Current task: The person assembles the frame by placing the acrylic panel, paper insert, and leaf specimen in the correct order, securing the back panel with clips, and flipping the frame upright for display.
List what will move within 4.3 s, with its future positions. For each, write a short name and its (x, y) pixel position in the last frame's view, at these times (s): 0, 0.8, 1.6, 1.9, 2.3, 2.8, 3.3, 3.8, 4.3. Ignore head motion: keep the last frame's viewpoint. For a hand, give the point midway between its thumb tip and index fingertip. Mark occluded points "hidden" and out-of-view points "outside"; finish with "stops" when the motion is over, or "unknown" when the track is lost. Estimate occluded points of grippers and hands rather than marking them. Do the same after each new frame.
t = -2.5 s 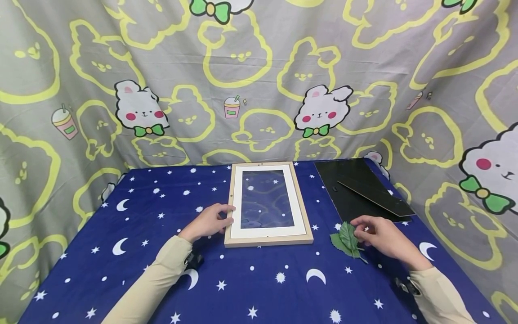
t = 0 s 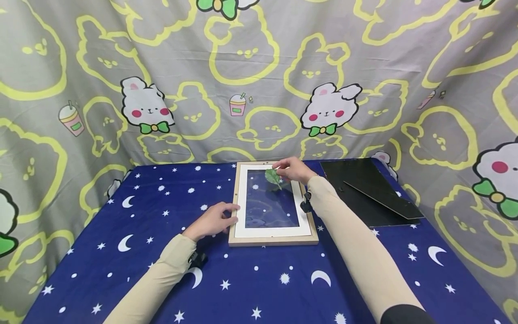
right hand: (275, 170) (273, 174) (276, 170) (276, 168) (277, 166) (288, 173) (308, 185) (330, 206) (344, 231)

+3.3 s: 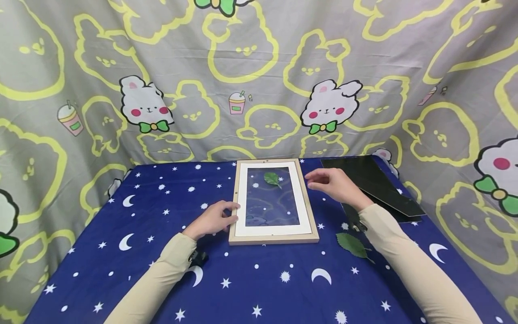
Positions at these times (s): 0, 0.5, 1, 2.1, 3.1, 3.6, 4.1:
green leaf: (350, 244) (350, 244) (350, 244) (349, 245) (350, 246) (349, 242) (340, 236)
left hand: (239, 214) (237, 216) (231, 220) stops
right hand: (308, 183) (331, 204) (344, 229) (345, 241) (348, 237) (346, 232) (339, 226)

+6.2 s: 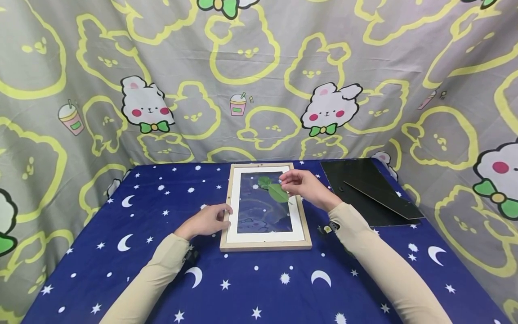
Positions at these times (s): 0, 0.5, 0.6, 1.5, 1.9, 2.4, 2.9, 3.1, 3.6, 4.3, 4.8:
green leaf: (278, 193) (273, 191) (272, 191) (264, 196) stops
right hand: (282, 185) (276, 183) (274, 184) (266, 190) (268, 189) (278, 184) (297, 192) (307, 199) (334, 213) (352, 239) (353, 249)

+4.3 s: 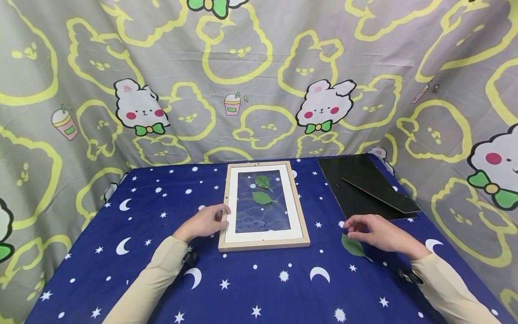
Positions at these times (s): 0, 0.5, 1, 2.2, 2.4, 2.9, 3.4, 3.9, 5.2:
green leaf: (352, 245) (352, 246) (352, 247) (348, 244) (343, 241) (323, 224) (304, 217) (288, 210) (265, 211)
right hand: (348, 235) (350, 245) (351, 247) (345, 241) (342, 236) (323, 221) (303, 213) (288, 206) (264, 206)

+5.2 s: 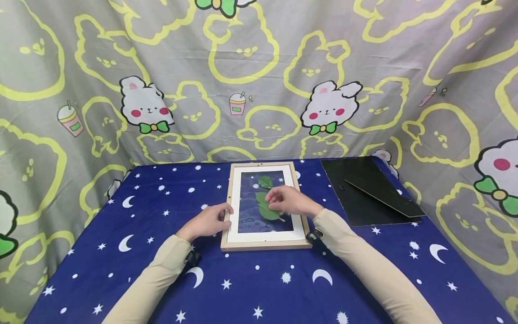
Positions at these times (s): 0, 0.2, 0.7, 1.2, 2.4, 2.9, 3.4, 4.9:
right hand: (268, 207) (265, 211) (264, 212) (268, 205) (352, 173) (384, 169) (405, 177) (407, 197)

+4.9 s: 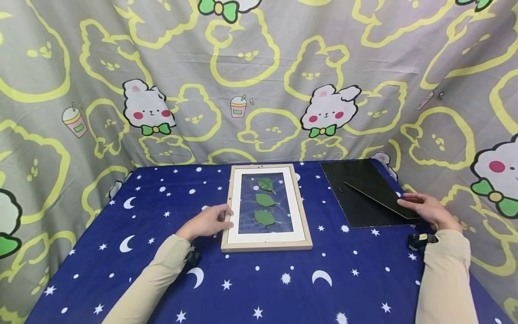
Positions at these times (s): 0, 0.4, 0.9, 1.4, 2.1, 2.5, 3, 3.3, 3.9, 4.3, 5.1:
black back panel with stand: (369, 191) (369, 191) (369, 191) (368, 191) (369, 191) (369, 188) (364, 178) (360, 168) (337, 160) (326, 156) (286, 167)
left hand: (232, 222) (232, 223) (232, 222) (232, 223) (232, 222) (232, 223) (232, 222) (232, 221) (233, 220) (232, 213) (244, 197)
right hand: (405, 198) (403, 201) (401, 202) (398, 203) (396, 201) (397, 195) (397, 183) (394, 174) (372, 165) (360, 162) (321, 171)

